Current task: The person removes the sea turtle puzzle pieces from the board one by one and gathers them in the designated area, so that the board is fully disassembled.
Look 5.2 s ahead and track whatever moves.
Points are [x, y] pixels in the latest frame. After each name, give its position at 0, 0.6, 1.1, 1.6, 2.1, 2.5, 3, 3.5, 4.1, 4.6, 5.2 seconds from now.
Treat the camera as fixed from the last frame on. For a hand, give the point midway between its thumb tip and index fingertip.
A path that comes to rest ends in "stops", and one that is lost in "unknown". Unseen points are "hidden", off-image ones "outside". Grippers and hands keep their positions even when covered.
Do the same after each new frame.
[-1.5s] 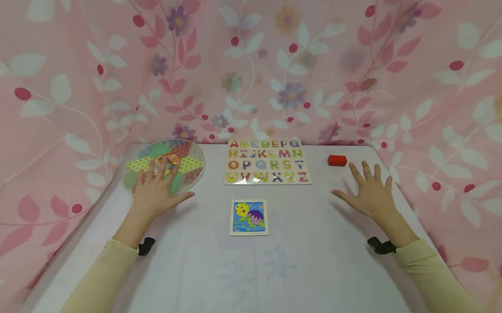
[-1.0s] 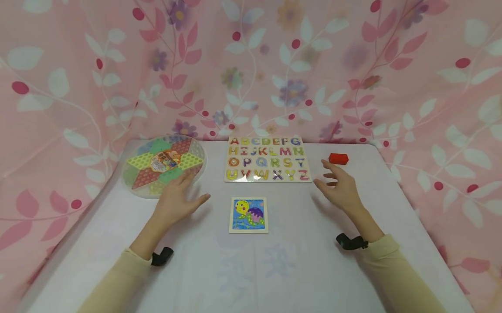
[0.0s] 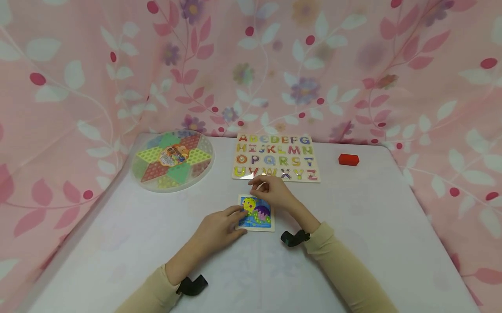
blue and yellow corner puzzle piece (turtle head): [247, 203] [248, 203] [247, 203] [248, 203] [248, 202] [248, 202] [248, 202] [247, 202] [247, 201] [250, 200] [285, 193]
right hand: [249, 189] [241, 202] [240, 204] [241, 205] [241, 204] [241, 204] [241, 204] [242, 203] [243, 202] [247, 199] [283, 195]

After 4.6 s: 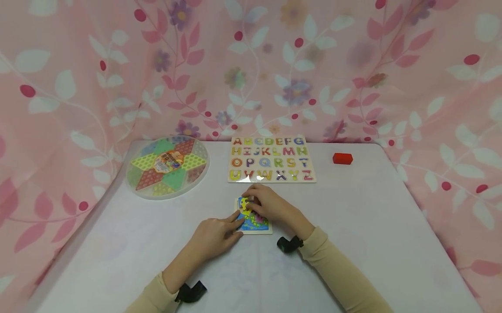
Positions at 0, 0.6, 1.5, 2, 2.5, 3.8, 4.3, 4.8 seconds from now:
blue and yellow corner puzzle piece (turtle head): [246, 203] [281, 194] stops
right hand: [243, 202] [279, 196] [281, 193] [281, 192] [253, 194] [244, 210] [244, 210] [246, 207]

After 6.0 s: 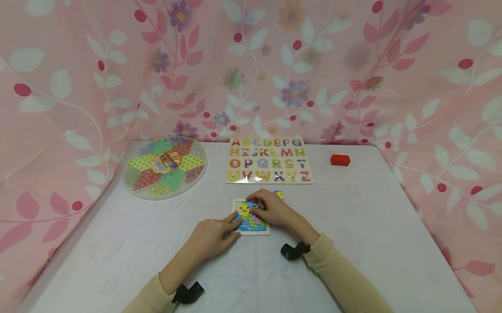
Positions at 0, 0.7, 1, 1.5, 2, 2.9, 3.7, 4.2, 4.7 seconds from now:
blue and yellow edge puzzle piece: [250, 205] [252, 200] [276, 193] [295, 193] stops
right hand: [246, 207] [252, 202] [275, 195] [295, 194] [295, 195] [295, 194] [254, 209] [253, 213] [254, 214]

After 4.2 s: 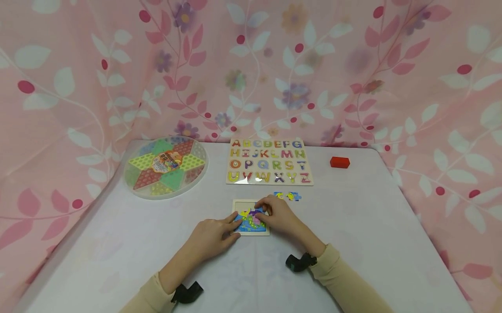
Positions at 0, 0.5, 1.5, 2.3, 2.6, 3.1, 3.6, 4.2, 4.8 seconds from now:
blue corner puzzle piece with purple spot: [259, 210] [260, 210] [259, 211] [259, 210] [259, 210] [244, 211] [244, 212] [245, 214] [253, 214]
right hand: [253, 213] [254, 214] [254, 215] [254, 214] [254, 214] [253, 212] [242, 212] [244, 214] [254, 210]

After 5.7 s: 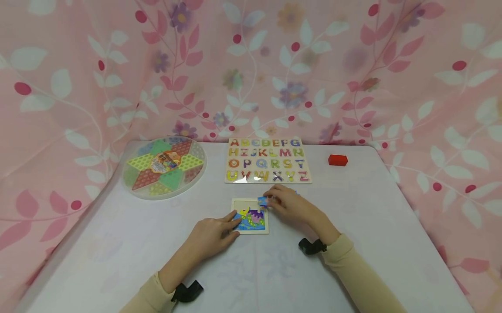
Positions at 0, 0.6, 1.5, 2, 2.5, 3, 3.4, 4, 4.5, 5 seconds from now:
blue corner puzzle piece with purple spot: [264, 202] [307, 194] stops
left hand: [239, 228] [239, 229] [239, 228] [239, 229] [235, 220] stops
right hand: [265, 202] [309, 195] [308, 196] [309, 195] [286, 194] [236, 215] stops

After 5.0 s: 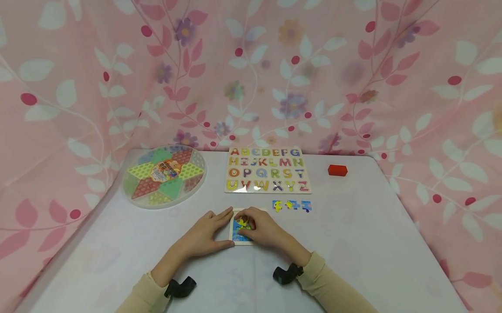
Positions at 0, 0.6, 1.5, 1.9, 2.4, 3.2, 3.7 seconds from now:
blue edge puzzle piece with yellow turtle neck: [239, 224] [239, 224] [239, 224] [248, 216] [281, 217] stops
right hand: [235, 227] [235, 226] [235, 227] [244, 217] [279, 220] [277, 221] [280, 212]

